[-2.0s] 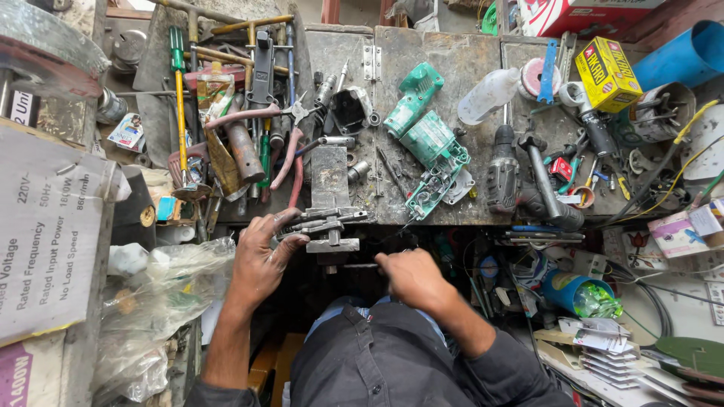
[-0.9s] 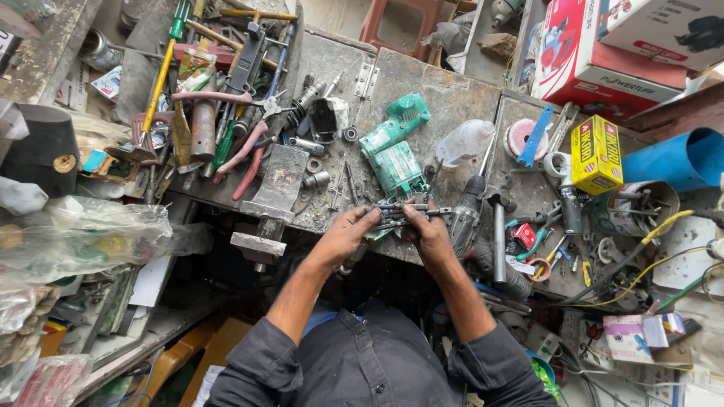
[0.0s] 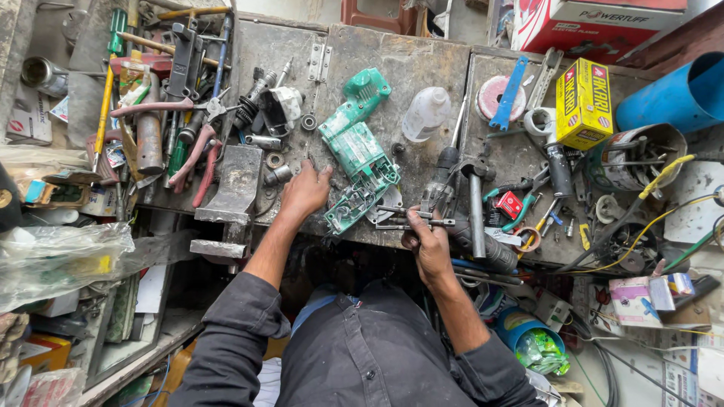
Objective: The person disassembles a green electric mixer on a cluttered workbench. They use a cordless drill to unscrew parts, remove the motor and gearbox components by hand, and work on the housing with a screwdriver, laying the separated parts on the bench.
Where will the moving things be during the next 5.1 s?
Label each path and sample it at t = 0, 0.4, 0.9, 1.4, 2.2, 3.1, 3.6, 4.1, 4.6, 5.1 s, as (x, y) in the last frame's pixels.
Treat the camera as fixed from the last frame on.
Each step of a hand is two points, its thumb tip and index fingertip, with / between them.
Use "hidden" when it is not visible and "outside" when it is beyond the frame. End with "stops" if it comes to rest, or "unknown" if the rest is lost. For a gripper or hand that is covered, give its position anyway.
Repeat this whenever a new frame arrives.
metal bearing puller: (412, 219) (408, 222) (408, 228) (402, 225) (385, 224) (355, 201) (356, 206) (353, 222) (345, 254) (335, 248)
motor armature with white fan: hidden hidden (261, 205) (313, 198) (329, 212) (310, 209) (316, 211) (303, 219) (290, 242) (284, 246)
thin steel rod: (441, 194) (440, 195) (441, 202) (436, 201) (409, 188) (372, 155) (373, 159) (386, 213) (378, 287) (351, 264)
left hand: (335, 158)/(313, 162) (342, 154)/(325, 168) (347, 161)/(311, 173) (312, 146)/(313, 147) (293, 174)/(326, 176) (318, 219)/(306, 210) (346, 217)/(337, 177) (356, 231)/(343, 200) (350, 265)/(334, 228) (336, 261)/(328, 228)
right hand: (410, 207)/(412, 204) (407, 210)/(408, 209) (408, 214)/(408, 213) (409, 213)/(404, 211) (373, 215)/(380, 210) (342, 187)/(360, 188) (349, 198)/(366, 195) (372, 223)/(381, 214) (383, 274)/(357, 248) (369, 264)/(346, 237)

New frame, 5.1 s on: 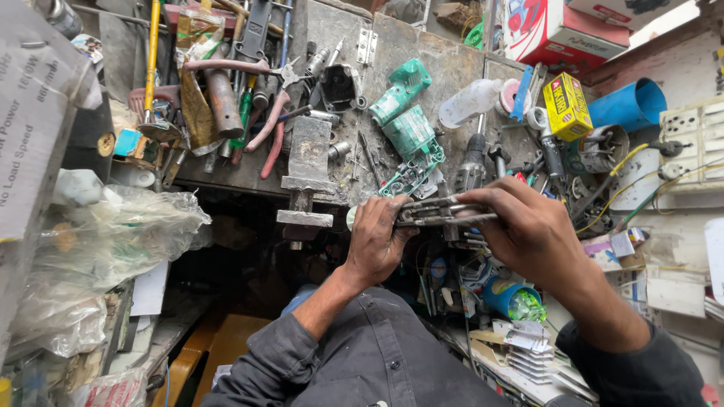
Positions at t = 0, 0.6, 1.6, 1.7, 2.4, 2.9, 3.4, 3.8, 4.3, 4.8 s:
metal bearing puller: (430, 211) (426, 210) (430, 218) (430, 220) (448, 241) (443, 235) stops
motor armature with white fan: (359, 217) (353, 213) (355, 217) (355, 218) (373, 237) (371, 228) stops
thin steel rod: (466, 219) (444, 209) (465, 247) (461, 240) (476, 246) (474, 262) (470, 254) (467, 260) (470, 261) (481, 258)
left hand: (417, 227)/(406, 198) (412, 221)/(401, 191) (418, 229)/(407, 203) (420, 232)/(409, 204) (425, 254)/(424, 226) (423, 248)/(420, 221) (422, 247)/(418, 219) (424, 250)/(422, 223) (423, 253)/(422, 223) (422, 250)/(421, 217)
right hand: (480, 219)/(466, 195) (461, 219)/(461, 196) (490, 237)/(476, 214) (480, 233)/(478, 214) (482, 265)/(486, 237) (493, 255)/(487, 236) (481, 248)/(481, 230) (485, 256)/(484, 232) stops

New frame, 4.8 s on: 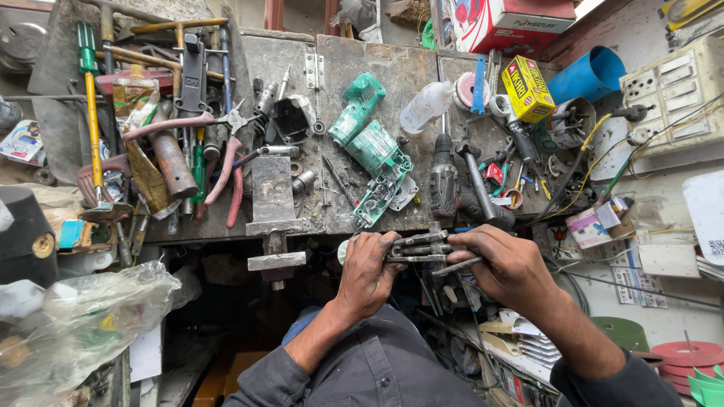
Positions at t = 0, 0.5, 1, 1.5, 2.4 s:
metal bearing puller: (419, 246) (418, 244) (420, 229) (417, 217) (384, 175)
motor armature with white fan: (346, 251) (346, 251) (339, 241) (342, 232) (323, 199)
thin steel rod: (457, 267) (451, 248) (460, 194) (441, 192) (481, 138)
left hand: (403, 264)/(395, 233) (400, 261)/(393, 232) (392, 242)/(391, 216) (397, 234)/(391, 207) (364, 186)/(362, 158)
right hand: (465, 258)/(454, 240) (466, 251)/(454, 233) (451, 216)/(454, 221) (446, 209)/(454, 218) (483, 140)/(483, 123)

